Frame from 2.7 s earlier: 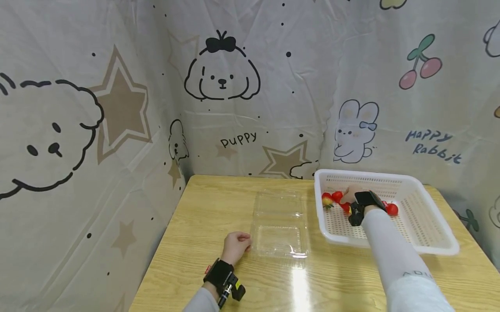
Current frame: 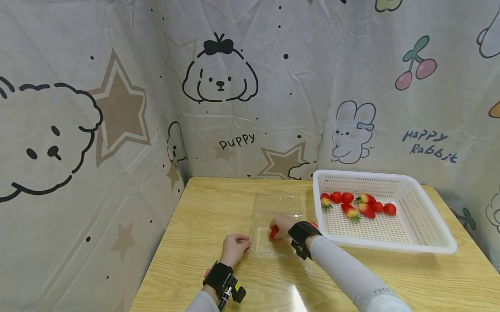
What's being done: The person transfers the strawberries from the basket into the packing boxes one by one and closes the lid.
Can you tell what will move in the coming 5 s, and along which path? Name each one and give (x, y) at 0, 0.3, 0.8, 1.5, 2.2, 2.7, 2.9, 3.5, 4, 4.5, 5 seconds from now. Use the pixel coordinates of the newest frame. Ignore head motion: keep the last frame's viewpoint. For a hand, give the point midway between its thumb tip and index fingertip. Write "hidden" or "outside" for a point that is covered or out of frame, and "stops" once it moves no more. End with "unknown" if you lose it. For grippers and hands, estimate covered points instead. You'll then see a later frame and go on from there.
large red-yellow leafy strawberry: (350, 211) (350, 211) (350, 211) (350, 211) (350, 211) (347, 212) (346, 214) (346, 216) (348, 198) (329, 173) (281, 194)
right hand: (267, 231) (267, 230) (263, 211) (312, 162) (336, 195) (337, 208) (337, 210) (335, 211) (335, 198) (316, 173) (273, 193)

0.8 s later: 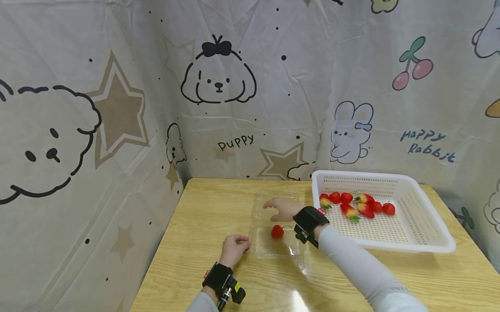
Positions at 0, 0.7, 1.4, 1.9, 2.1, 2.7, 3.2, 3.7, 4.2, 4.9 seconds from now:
large red-yellow leafy strawberry: (349, 211) (349, 211) (349, 211) (346, 212) (345, 214) (345, 216) (347, 198) (327, 173) (280, 195) (269, 229)
right hand: (262, 212) (311, 162) (335, 195) (336, 208) (336, 210) (334, 211) (334, 198) (315, 173) (272, 193) (260, 227)

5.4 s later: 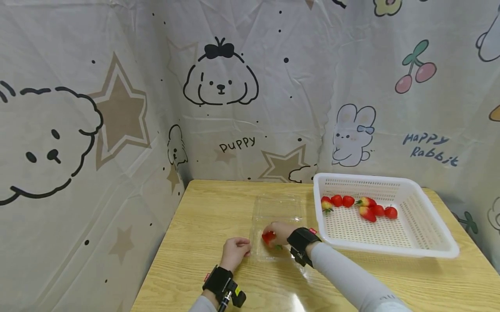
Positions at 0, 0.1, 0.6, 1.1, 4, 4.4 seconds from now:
large red-yellow leafy strawberry: (327, 205) (327, 205) (327, 205) (327, 205) (334, 193) (314, 174)
right hand: (262, 237) (262, 237) (262, 239) (272, 203) (322, 190) (305, 173)

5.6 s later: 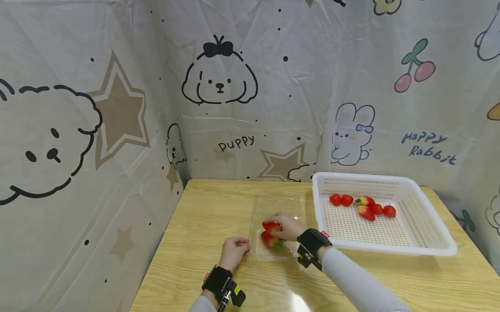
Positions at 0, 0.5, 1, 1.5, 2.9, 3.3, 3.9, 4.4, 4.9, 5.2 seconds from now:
large red-yellow strawberry: (366, 212) (366, 212) (366, 212) (366, 212) (366, 212) (360, 211) (351, 217) (352, 211) (336, 177) (313, 168)
right hand: (263, 226) (263, 232) (264, 234) (264, 223) (351, 207) (348, 211) (340, 215) (340, 205) (324, 173) (302, 167)

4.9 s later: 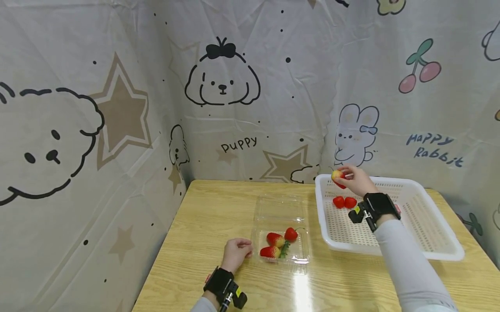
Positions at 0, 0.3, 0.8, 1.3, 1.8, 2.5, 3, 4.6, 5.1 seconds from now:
large red-yellow strawberry: (339, 179) (315, 170) (285, 199) (285, 232) (286, 245) (288, 249) stops
right hand: (328, 174) (305, 169) (275, 197) (274, 229) (277, 243) (275, 241) (302, 184) unknown

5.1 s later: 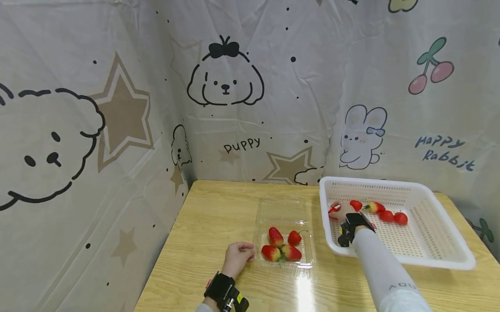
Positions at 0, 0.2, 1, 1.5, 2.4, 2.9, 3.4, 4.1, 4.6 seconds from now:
small red strawberry: hidden hidden (325, 180) (292, 205) (281, 241) (281, 246) stops

